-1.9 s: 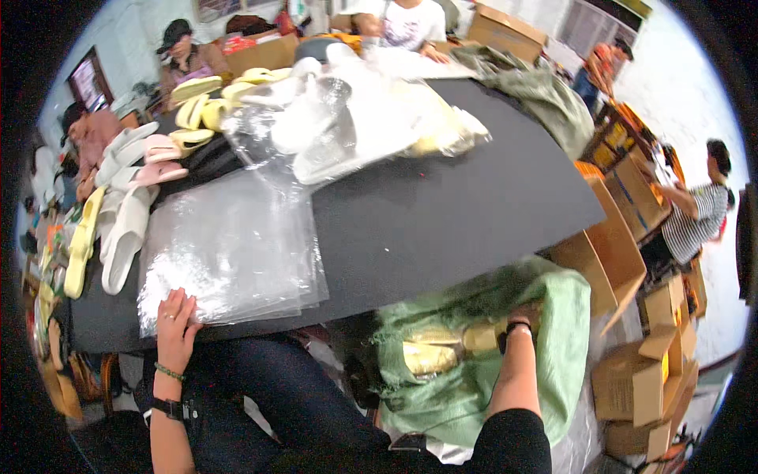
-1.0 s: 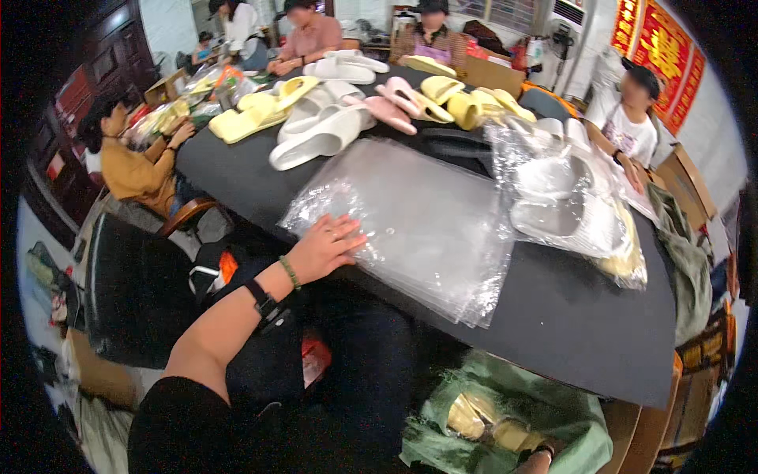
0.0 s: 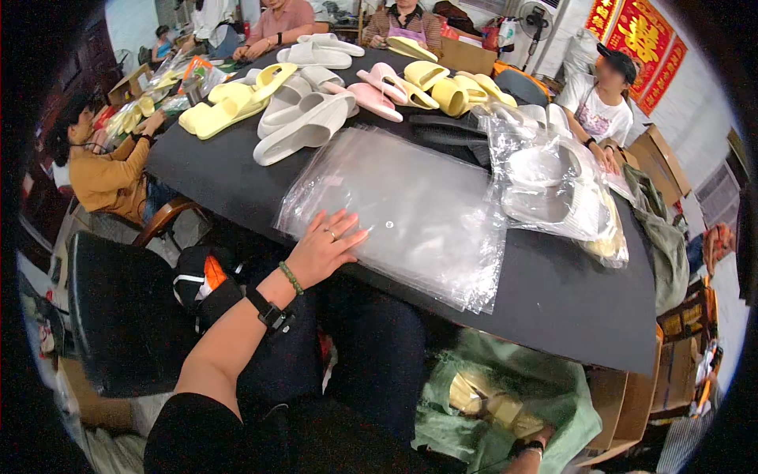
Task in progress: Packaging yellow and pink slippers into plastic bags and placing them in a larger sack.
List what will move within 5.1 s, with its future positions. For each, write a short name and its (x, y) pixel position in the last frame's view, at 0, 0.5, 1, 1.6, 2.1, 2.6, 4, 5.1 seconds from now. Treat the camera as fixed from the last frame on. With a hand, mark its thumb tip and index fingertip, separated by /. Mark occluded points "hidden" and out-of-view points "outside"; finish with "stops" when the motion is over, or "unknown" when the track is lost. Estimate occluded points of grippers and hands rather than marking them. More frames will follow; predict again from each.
green woven sack: (503, 397) (503, 397) (503, 397) (503, 397) (503, 397) (503, 397) (503, 415) (500, 421)
bagged yellow slippers: hidden (527, 440) (657, 283) (562, 166) (526, 200) stops
left hand: (351, 259)/(366, 233) (347, 250)/(360, 229) (352, 250)/(365, 228) (350, 254)/(363, 232) (349, 255)/(362, 233) (350, 246)/(363, 225) (334, 232)/(348, 212) (331, 245)/(350, 226)
right hand: (547, 390)/(562, 379) (553, 449)/(571, 438) (708, 348)/(711, 332) (552, 204)/(577, 203) (541, 248)/(553, 232) (501, 439)/(498, 441) (497, 473)/outside (488, 410)/(493, 414)

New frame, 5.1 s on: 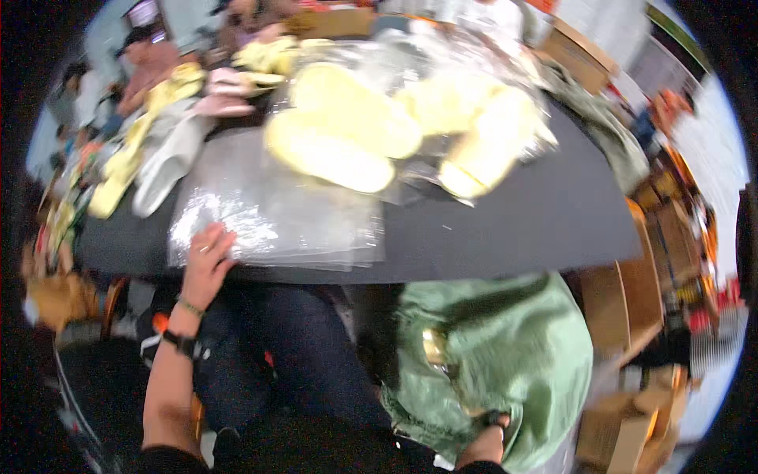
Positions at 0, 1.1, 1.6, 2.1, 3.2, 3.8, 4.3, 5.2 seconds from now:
green woven sack: (491, 361) (468, 353) stops
bundle of bagged yellow slippers: hidden hidden hidden (482, 399) outside (341, 46) (368, 133) (368, 133)
yellow slipper in clear bag: hidden hidden hidden hidden hidden (474, 38) (501, 79) (570, 193)
pair of yellow slippers: hidden hidden hidden hidden hidden (235, 86) (244, 141) (244, 141)
clear plastic bag: hidden hidden hidden hidden hidden (222, 89) (234, 142) (234, 142)
left hand: (226, 261)/(231, 236) (241, 257)/(241, 229) (250, 262)/(249, 232) (242, 252)/(244, 226) (252, 263)/(251, 235) (246, 268)/(244, 237) (243, 270)/(242, 236) (241, 261)/(237, 229)
right hand: (487, 350)/(494, 351) (384, 278)/(383, 276) (420, 269)/(414, 267) (503, 438)/(510, 435) (417, 28)/(511, 21) (513, 54)/(520, 75) (568, 140)/(601, 148) (530, 220)/(528, 232)

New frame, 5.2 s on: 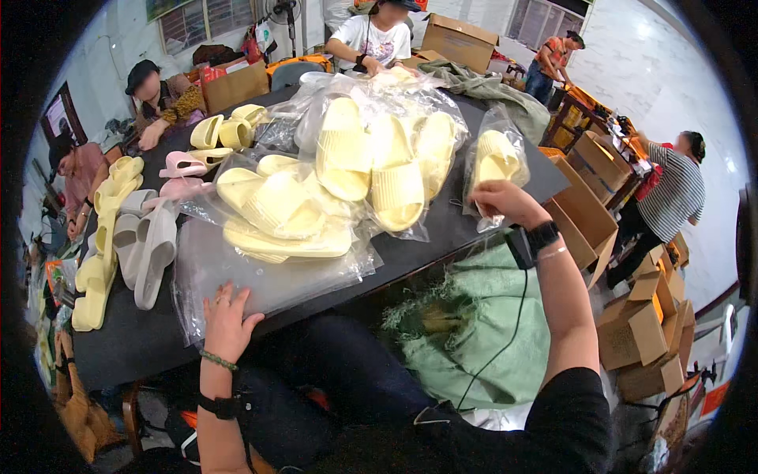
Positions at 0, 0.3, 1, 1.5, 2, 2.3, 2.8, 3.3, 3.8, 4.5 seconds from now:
bagged yellow slippers: (288, 237) (288, 237) (288, 237) (288, 237) (288, 237) (288, 237) (288, 237) (257, 184) (285, 145) (276, 165)
yellow slipper in clear bag: (495, 166) (489, 171) (505, 160) (477, 172) stops
pair of yellow slippers: (282, 199) (282, 199) (282, 199) (282, 199) (259, 206) (256, 203) (256, 208) (137, 182) (250, 240) (253, 238)
clear plastic bag: (272, 201) (272, 201) (272, 201) (272, 201) (258, 209) (255, 205) (250, 205) (122, 180) (241, 257) (241, 254)
left hand: (258, 317)/(244, 290) (256, 310)/(241, 289) (280, 282)/(257, 238) (269, 282)/(261, 231) (280, 258)/(286, 205) (291, 228)/(291, 212) (237, 152)/(236, 152) (90, 167)/(86, 168) (290, 299)/(280, 274) (283, 285)/(287, 263)
right hand: (474, 196)/(475, 205) (477, 157)/(475, 166) (507, 150)/(517, 133) (520, 236)/(532, 240) (480, 248)/(471, 204) (393, 265)/(357, 202) (330, 271)/(309, 262) (309, 191)/(269, 178) (335, 153)/(321, 114) (321, 192)/(325, 170)

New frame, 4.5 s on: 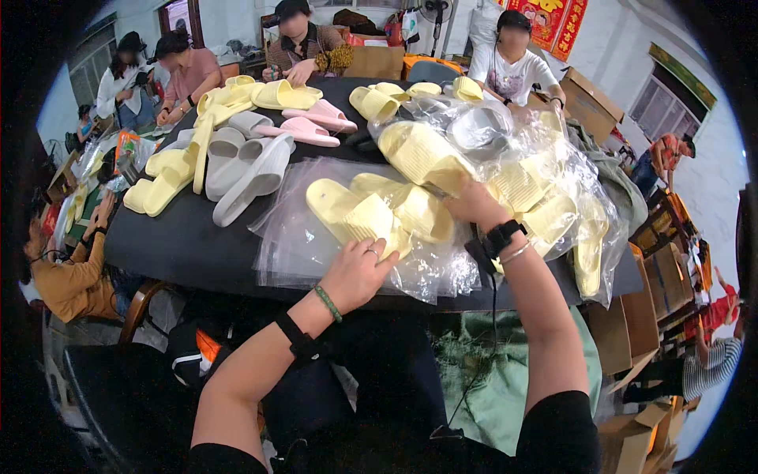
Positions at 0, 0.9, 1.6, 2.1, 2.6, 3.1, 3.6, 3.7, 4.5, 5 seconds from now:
bagged yellow slippers: (429, 158) (499, 93) (498, 116) stops
left hand: (383, 269)/(397, 251) (388, 275)/(401, 254) (384, 267)/(396, 249) (403, 277)/(417, 259) (399, 287)/(424, 276) (281, 189)/(279, 185) (325, 211)/(346, 193) (329, 215)/(354, 194) (348, 211)/(360, 196) (347, 214)/(358, 202)
right hand: (446, 200)/(456, 182) (526, 120)/(533, 112) (455, 220)/(465, 208) (452, 185)/(458, 170) (440, 239)/(448, 181) (445, 264)/(445, 194) (442, 267)/(448, 198) (444, 266)/(450, 199) (441, 268)/(445, 198) (423, 258)/(437, 193)

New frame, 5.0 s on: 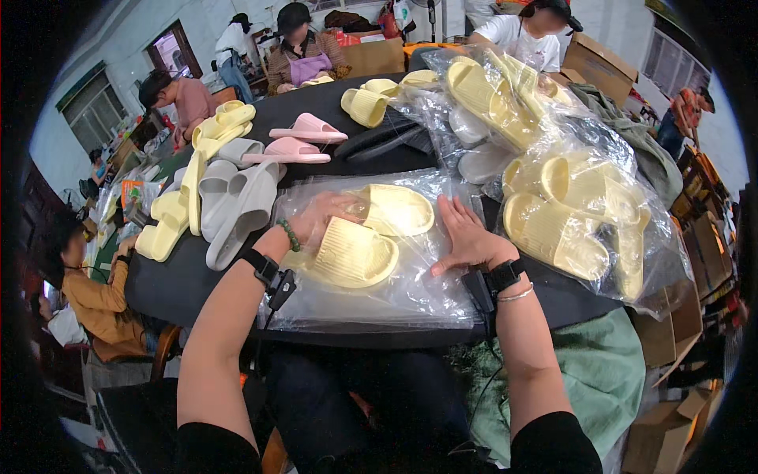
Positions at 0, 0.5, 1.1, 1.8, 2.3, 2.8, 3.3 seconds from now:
pair of yellow slippers: (365, 235) (325, 241) (267, 263) (241, 202) (367, 238) (369, 236) (235, 178)
left hand: (345, 237)/(357, 222) (311, 241)/(320, 227) (257, 262)/(260, 251) (242, 197)/(234, 189) (365, 231)/(369, 220) (357, 235)/(365, 223) (230, 170)/(226, 161)

